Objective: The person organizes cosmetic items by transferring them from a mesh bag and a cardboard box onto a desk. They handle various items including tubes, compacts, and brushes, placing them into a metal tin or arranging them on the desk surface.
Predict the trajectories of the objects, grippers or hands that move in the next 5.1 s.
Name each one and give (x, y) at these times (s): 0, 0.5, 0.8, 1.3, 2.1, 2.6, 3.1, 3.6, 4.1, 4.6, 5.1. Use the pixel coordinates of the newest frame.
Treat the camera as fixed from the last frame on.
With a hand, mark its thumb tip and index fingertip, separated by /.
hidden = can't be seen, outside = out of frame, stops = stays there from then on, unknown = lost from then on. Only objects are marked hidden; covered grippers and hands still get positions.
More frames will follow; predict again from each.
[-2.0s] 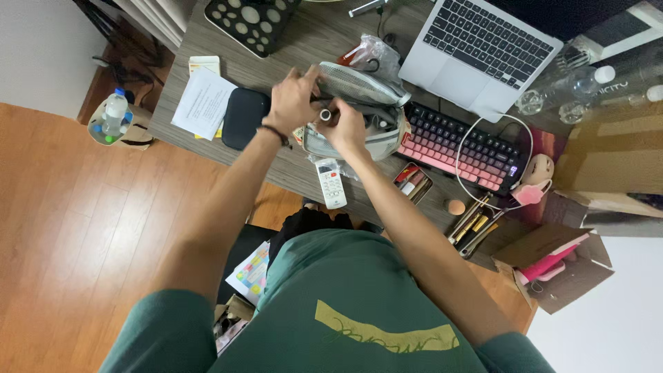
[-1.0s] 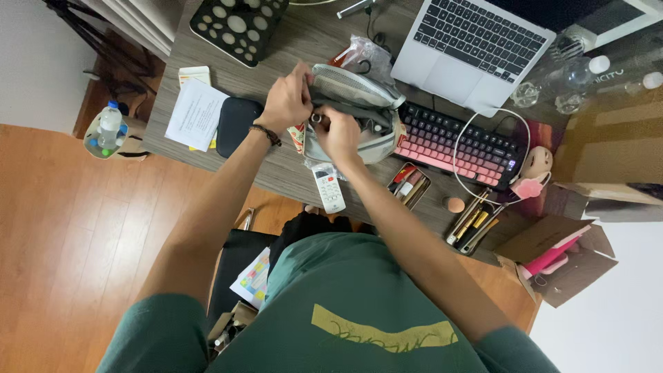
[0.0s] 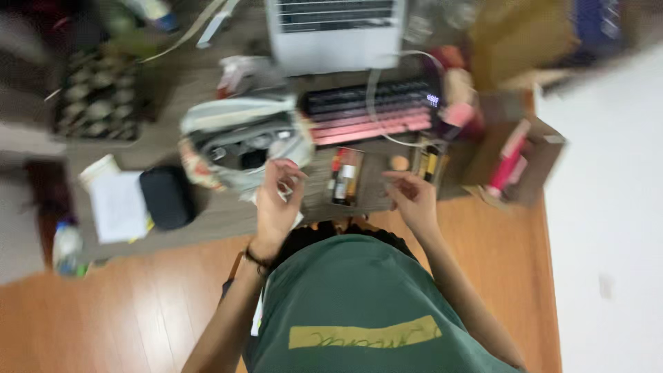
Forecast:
bright pink tube: (507, 168) (507, 168) (507, 168) (510, 181) (516, 196) (572, 230) (429, 194) (412, 184) (414, 186) (411, 183) (407, 176)
metal eyelash curler: hidden hidden hidden hidden hidden (530, 211) (530, 211) (530, 211) (512, 189) (587, 204) (561, 207)
left hand: (301, 179)/(293, 169) (471, 209)/(475, 195) (477, 220)/(480, 207) (468, 215)/(470, 202) (453, 209)/(455, 196) (485, 231)/(478, 204) (450, 228)/(437, 201) (435, 216)/(423, 196) (437, 217)/(426, 194) (436, 214)/(423, 193) (432, 206)/(419, 189)
right hand: (388, 187)/(383, 176) (468, 209)/(465, 199) (525, 218)/(531, 213) (512, 183)/(546, 165) (518, 192)/(530, 188) (585, 213)/(592, 216) (502, 241)/(501, 207) (532, 202)/(531, 197) (502, 183)/(509, 183) (598, 194)/(595, 199) (563, 200)/(561, 202)

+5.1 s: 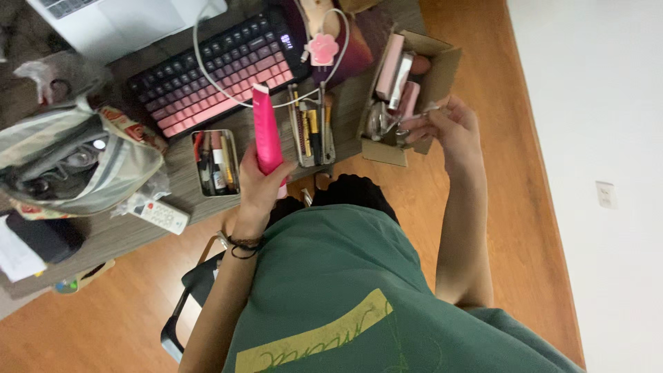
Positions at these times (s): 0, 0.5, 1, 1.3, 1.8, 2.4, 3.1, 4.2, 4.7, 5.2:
bright pink tube: (267, 137) (281, 139) (99, 198) (119, 221) (119, 214) (211, 163) (253, 132) (262, 131) stops
metal eyelash curler: (416, 120) (388, 115) (232, 169) (209, 177) (206, 176) (210, 171) (215, 165) stops
left hand: (292, 163)/(277, 148) (296, 174)/(276, 155) (138, 199)/(118, 198) (150, 220)/(133, 220) (150, 217)/(131, 216) (230, 185)/(210, 175) (278, 169)/(238, 138) (276, 157)/(241, 123) (295, 157)/(286, 126) (294, 161)/(290, 133)
right hand: (432, 107)/(429, 110) (418, 86)/(417, 92) (239, 151)/(242, 153) (214, 162)/(216, 162) (214, 161)/(206, 159) (284, 115)/(275, 105) (412, 91)/(409, 82) (435, 89)/(443, 86) (378, 133)/(393, 127) (391, 131)/(398, 120)

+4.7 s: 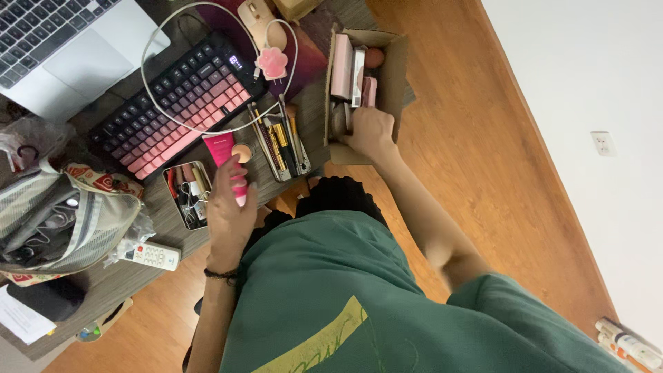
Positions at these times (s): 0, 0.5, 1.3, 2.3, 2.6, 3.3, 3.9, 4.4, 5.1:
pale pink square box: (342, 66) (342, 66) (342, 66) (342, 66) (342, 66) (342, 66) (341, 65) (368, 80) (392, 89)
left hand: (252, 185)/(235, 157) (251, 190)/(241, 163) (256, 192)/(250, 167) (257, 196)/(255, 174) (257, 196)/(256, 174) (259, 195)/(260, 173) (257, 197)/(254, 174) (255, 196)/(253, 173) (260, 194)/(258, 172)
right hand: (342, 139)/(356, 131) (357, 133)/(362, 121) (350, 129)/(338, 109) (346, 140)/(343, 120) (334, 124)/(335, 108) (335, 128)/(333, 102) (337, 101)/(340, 55) (368, 88)/(383, 58) (403, 93)/(422, 74)

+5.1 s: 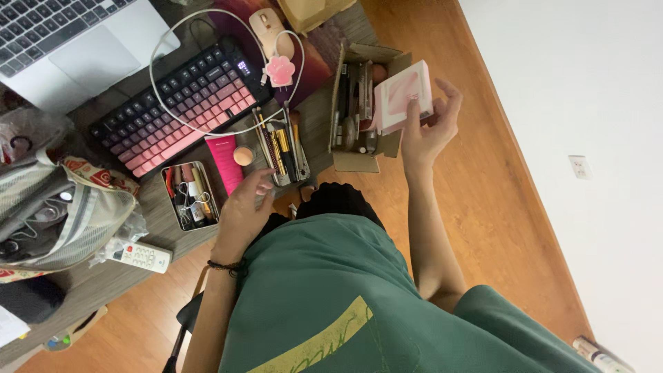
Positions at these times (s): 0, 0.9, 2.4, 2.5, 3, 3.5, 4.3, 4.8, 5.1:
pale pink square box: (403, 97) (400, 98) (283, 160) stops
slim silver-white palette: (366, 91) (366, 91) (363, 89) (359, 98) (355, 113) (349, 111) (348, 123) stops
left hand: (272, 192)/(271, 171) (279, 196)/(277, 174) (269, 169)/(258, 156) stops
right hand: (416, 99)/(436, 83) (417, 94)/(434, 74) (344, 116)/(360, 91) (339, 134)/(353, 115) (330, 144)/(346, 124) (346, 128)/(365, 110) (349, 87)/(358, 104) (348, 96)/(348, 95) (355, 89)/(354, 99)

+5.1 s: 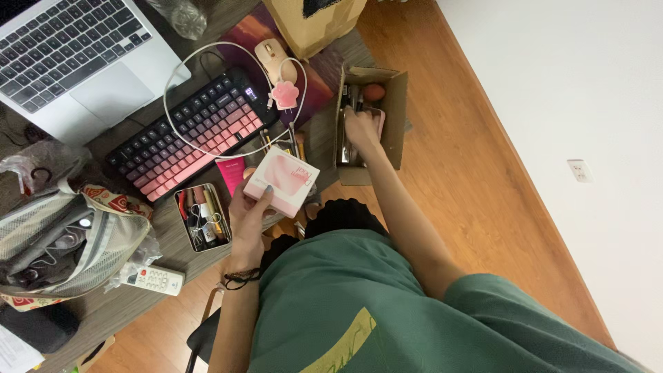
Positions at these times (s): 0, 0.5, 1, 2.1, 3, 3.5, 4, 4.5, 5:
pale pink square box: (282, 181) (292, 178) (363, 143) hidden (334, 155) stops
long clear plastic sleeve: hidden (398, 100) (444, 98) (306, 132) (189, 183) (199, 235) (263, 186) (213, 211) (225, 204)
left hand: (270, 189)/(257, 177) (278, 186)/(266, 170) (358, 149)/(334, 126) (308, 163)/(288, 123) (218, 232)/(174, 208) (213, 262)/(182, 257) (277, 211)/(254, 185) (227, 233)/(195, 220) (241, 238)/(211, 212)
right hand: (349, 109)/(349, 118) (428, 101)/(401, 95) (507, 106)/(452, 97) (349, 129)/(316, 121) (244, 177)/(236, 169) (278, 155)/(269, 148) (308, 131)/(299, 121) (337, 139)/(327, 131) (263, 189)/(255, 185)

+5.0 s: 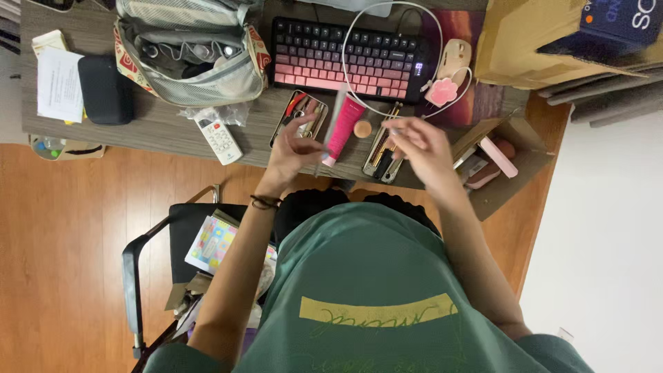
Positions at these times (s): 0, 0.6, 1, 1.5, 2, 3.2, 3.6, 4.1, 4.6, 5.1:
long clear plastic sleeve: (335, 120) (366, 116) (375, 109) (355, 121) (343, 134) (253, 136) (224, 122) (265, 132) stops
thin metal makeup spatula: hidden hidden hidden hidden hidden (390, 156) (398, 163) (395, 160) (391, 136) (431, 124)
left hand: (325, 157)/(316, 116) (334, 130)/(348, 109) (337, 141)/(349, 117) (314, 138)/(332, 94) (334, 124)/(360, 100) (223, 152)/(218, 127) (205, 145)/(188, 122) (237, 148)/(220, 136) (362, 164)/(361, 119) (392, 163)/(387, 79)
right hand: (394, 133)/(386, 125) (401, 74)/(399, 77) (417, 74)/(410, 73) (400, 95)/(387, 98) (362, 115)/(354, 119) (426, 111)/(470, 20) (435, 104)/(442, 24) (429, 89)/(431, 31) (411, 93)/(437, 41) (428, 108)/(435, 97)

